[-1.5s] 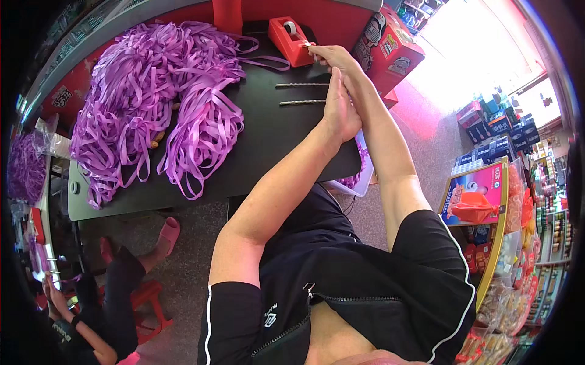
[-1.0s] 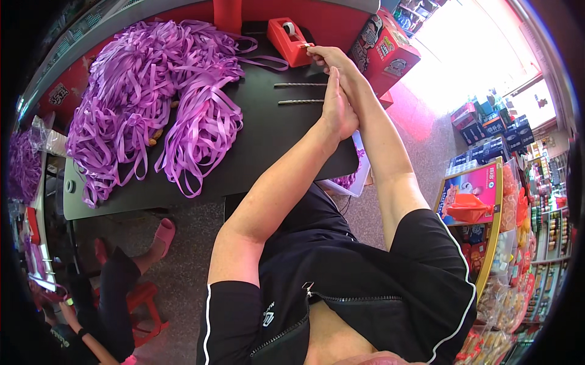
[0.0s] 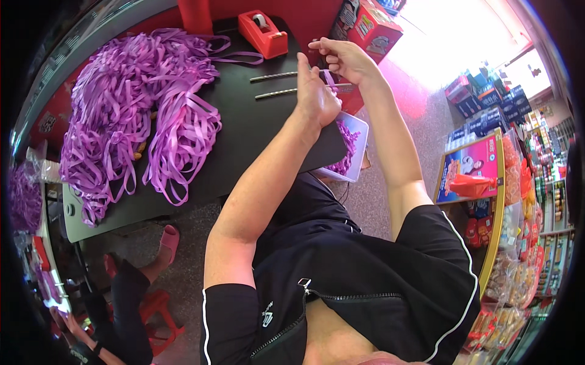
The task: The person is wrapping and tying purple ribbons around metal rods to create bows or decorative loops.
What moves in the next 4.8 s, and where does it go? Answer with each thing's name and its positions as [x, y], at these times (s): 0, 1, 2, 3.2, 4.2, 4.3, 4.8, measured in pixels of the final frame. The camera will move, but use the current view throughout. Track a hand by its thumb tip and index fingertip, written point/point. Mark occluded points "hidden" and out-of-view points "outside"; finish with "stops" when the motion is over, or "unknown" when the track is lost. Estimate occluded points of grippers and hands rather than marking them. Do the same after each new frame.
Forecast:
left hand: [297, 54]/[320, 67] [300, 55]/[321, 78] [300, 51]/[330, 81] [300, 49]/[329, 84] [304, 49]/[331, 84] [304, 49]/[328, 83] [305, 48]/[315, 75]
right hand: [322, 41]/[313, 46] [338, 77]/[329, 86] [337, 83]/[330, 80] [335, 74]/[328, 83] [333, 77]/[328, 80] [331, 78]/[325, 82] [316, 85]/[310, 83]

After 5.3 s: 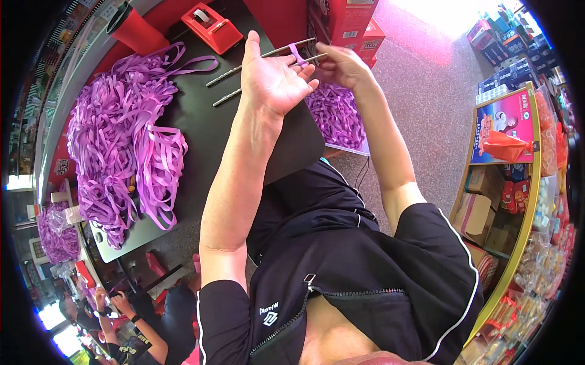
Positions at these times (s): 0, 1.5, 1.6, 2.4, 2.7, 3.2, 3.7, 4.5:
left hand: [253, 33]/[297, 59] [247, 34]/[296, 42] [249, 34]/[297, 43] [285, 78]/[258, 51] unknown
right hand: [319, 48]/[313, 51] [306, 50]/[306, 54] [307, 48]/[307, 52] [291, 37]/[286, 44] [290, 44]/[287, 48] [298, 58]/[300, 70] [306, 43]/[304, 55] [357, 74]/[360, 70]

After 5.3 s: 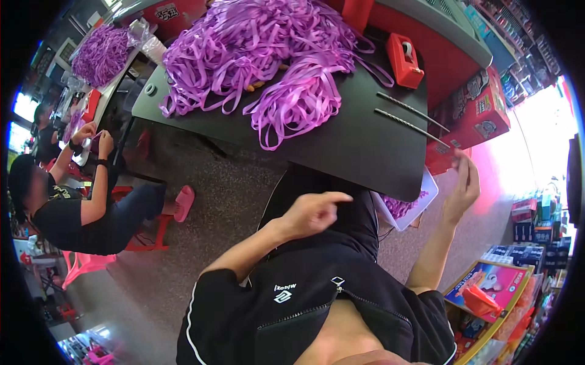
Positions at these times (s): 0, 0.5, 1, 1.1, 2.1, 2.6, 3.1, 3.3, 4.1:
purple ribbon: hidden [327, 60] [331, 33] [347, 30] [457, 201] [427, 208] [425, 217] [460, 205] [439, 132]
left hand: [332, 213]/[346, 198] [286, 222]/[270, 200] [284, 221]/[270, 201] [283, 222]/[269, 203] [448, 202]/[448, 206] [430, 202]/[430, 207] [393, 207]/[407, 208] [407, 206]/[423, 193] [437, 115]/[440, 107]
right hand: [461, 160]/[457, 152] [329, 57]/[334, 50] [339, 5]/[331, 7] outside [478, 199]/[475, 197] [439, 209]/[431, 196] [463, 224]/[455, 222] [494, 212]/[487, 205] [446, 135]/[445, 133]

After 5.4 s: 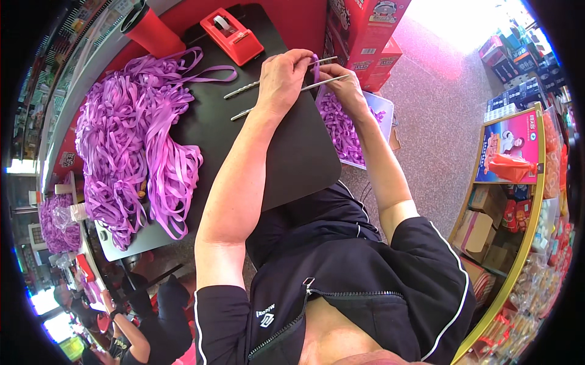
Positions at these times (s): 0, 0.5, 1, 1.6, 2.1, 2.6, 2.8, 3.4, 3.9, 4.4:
purple ribbon: [316, 69] [317, 72] [313, 75] [316, 85] [313, 87] [316, 88] [312, 91] [307, 98] stops
right hand: [317, 73]/[314, 71] [315, 70]/[312, 66] [311, 73]/[309, 72] [328, 112]/[329, 109] [334, 117]/[327, 123] [335, 119]/[329, 117] [326, 123]/[327, 122] [313, 127]/[317, 125] [317, 136]/[324, 129] [322, 142]/[325, 129]

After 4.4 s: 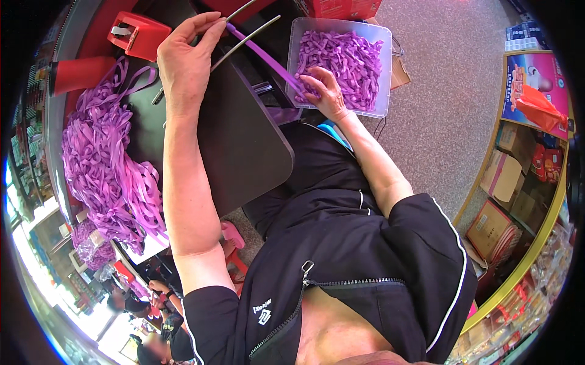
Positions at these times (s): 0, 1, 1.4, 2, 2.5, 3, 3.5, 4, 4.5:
purple ribbon: [265, 57] [278, 61] [293, 80] [310, 86] [295, 52] outside [268, 16] [274, 53] [231, 34]
left hand: [222, 26]/[216, 15] [224, 20]/[221, 11] [228, 15]/[226, 5] [236, 11]/[249, 5] [237, 10]/[242, 4] [234, 25]/outside [226, 29]/[221, 9] [225, 23]/[231, 7] [230, 21]/[232, 3]
right hand: [305, 93]/[302, 79] [324, 105]/[322, 100] [352, 154]/[349, 149] [378, 183]/[370, 176] [434, 303]/[311, 226] unknown

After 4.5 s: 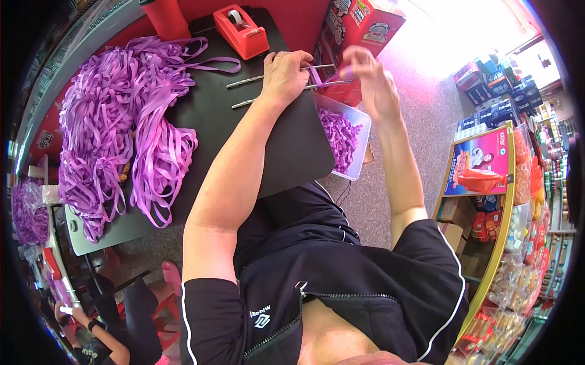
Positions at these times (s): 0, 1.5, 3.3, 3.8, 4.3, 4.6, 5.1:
small piece of clear tape: hidden hidden [258, 21] [262, 30] [262, 30] [259, 29] [308, 32]
left hand: [303, 70]/[309, 59] [304, 59]/[299, 44] [295, 58]/[321, 51] [296, 56]/[321, 48] [294, 55]/[326, 48] [291, 56]/[331, 49] [297, 57]/[320, 51]
right hand: [382, 68]/[343, 75] [339, 74]/[319, 92] [261, 19]/[268, 26] [266, 32]/[270, 41] [266, 32]/[271, 40] [264, 30]/[268, 37] [313, 30]/[308, 41]

